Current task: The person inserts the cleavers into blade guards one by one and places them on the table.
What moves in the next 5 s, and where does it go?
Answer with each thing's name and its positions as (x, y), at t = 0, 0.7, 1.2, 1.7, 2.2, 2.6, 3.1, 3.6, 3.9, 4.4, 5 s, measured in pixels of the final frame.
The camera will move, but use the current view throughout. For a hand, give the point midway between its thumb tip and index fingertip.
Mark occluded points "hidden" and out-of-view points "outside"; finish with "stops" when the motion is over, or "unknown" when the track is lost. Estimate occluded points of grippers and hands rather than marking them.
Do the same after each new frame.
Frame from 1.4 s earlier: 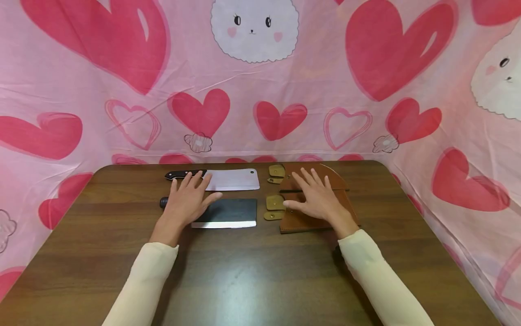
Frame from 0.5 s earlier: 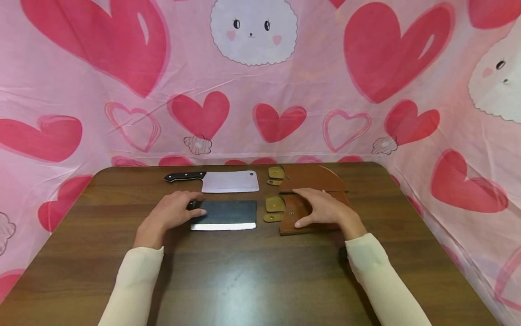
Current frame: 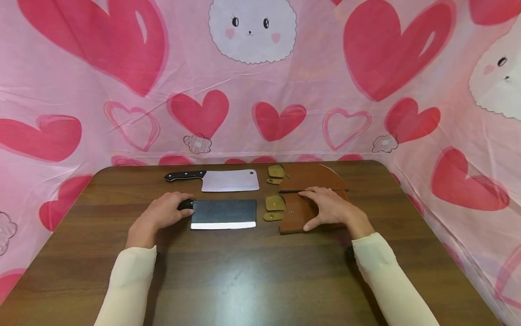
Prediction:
dark-bladed cleaver with round black handle: (217, 213) (217, 212) (217, 212) (217, 212) (218, 207) (221, 203) (224, 201) (225, 202) (225, 200) (227, 199) (229, 201)
rectangular brown leather blade guard: (311, 213) (311, 213) (311, 212) (309, 210) (305, 209) (302, 206) (300, 204) (298, 202) (297, 200) (293, 201) (294, 203)
left hand: (191, 207) (187, 205) (186, 206) (185, 206) (184, 200) (187, 196) (191, 195) (192, 195) stops
right hand: (302, 211) (304, 214) (303, 213) (302, 212) (298, 211) (294, 209) (291, 207) (287, 204) (288, 203) (284, 202) (283, 204)

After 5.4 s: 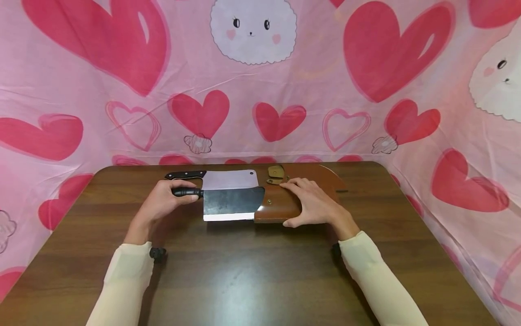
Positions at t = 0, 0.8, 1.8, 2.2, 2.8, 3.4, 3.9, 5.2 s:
rectangular brown leather blade guard: (292, 204) (286, 204) (280, 206) (280, 205) (276, 208) (274, 207) (271, 208) (266, 212)
left hand: (195, 194) (204, 192) (207, 195) (209, 195) (215, 195) (217, 194) (221, 194) (228, 200)
right hand: (282, 205) (274, 205) (268, 207) (269, 207) (264, 208) (263, 208) (259, 209) (254, 215)

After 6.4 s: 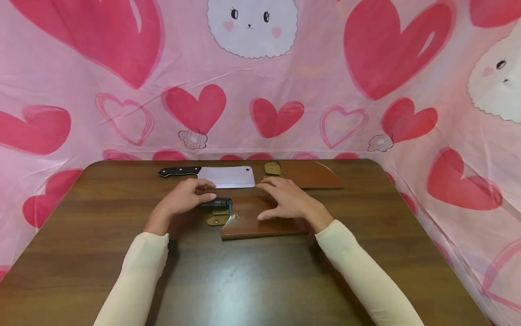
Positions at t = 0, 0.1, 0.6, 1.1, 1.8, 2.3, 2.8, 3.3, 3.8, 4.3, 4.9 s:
silver cleaver with riveted black handle: (218, 176) (218, 176) (218, 176) (218, 176) (218, 174) (218, 175) (220, 173) (220, 171) (226, 171) (228, 171) (231, 174)
curved brown leather blade guard: (308, 175) (308, 175) (308, 175) (308, 175) (303, 175) (301, 176) (302, 175) (301, 176) (299, 177) (297, 180) (295, 179)
left hand: (214, 194) (211, 189) (198, 177) (187, 174) (180, 172) (180, 173) (180, 172) (179, 167) (183, 166) (185, 165) (188, 167)
right hand: (257, 203) (264, 195) (284, 179) (294, 179) (295, 176) (295, 177) (295, 178) (295, 177) (291, 179) (287, 182) (285, 180)

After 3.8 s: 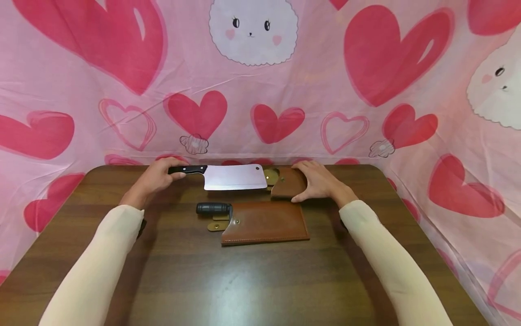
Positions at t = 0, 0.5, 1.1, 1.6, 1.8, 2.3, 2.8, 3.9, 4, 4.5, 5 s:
silver cleaver with riveted black handle: (226, 176) (229, 176) (232, 179) stops
curved brown leather blade guard: (300, 183) (297, 185) (294, 185) (287, 185) (285, 185) (282, 186) (279, 187) (272, 188) (271, 188) (267, 189) (264, 190)
left hand: (185, 171) (186, 170) (189, 171) (188, 174) (187, 175) (188, 175) (192, 175) (199, 178) (200, 178) (204, 179) (208, 178)
right hand: (292, 184) (288, 187) (285, 185) (278, 186) (276, 186) (273, 187) (270, 188) (263, 189) (262, 189) (257, 191) (253, 192)

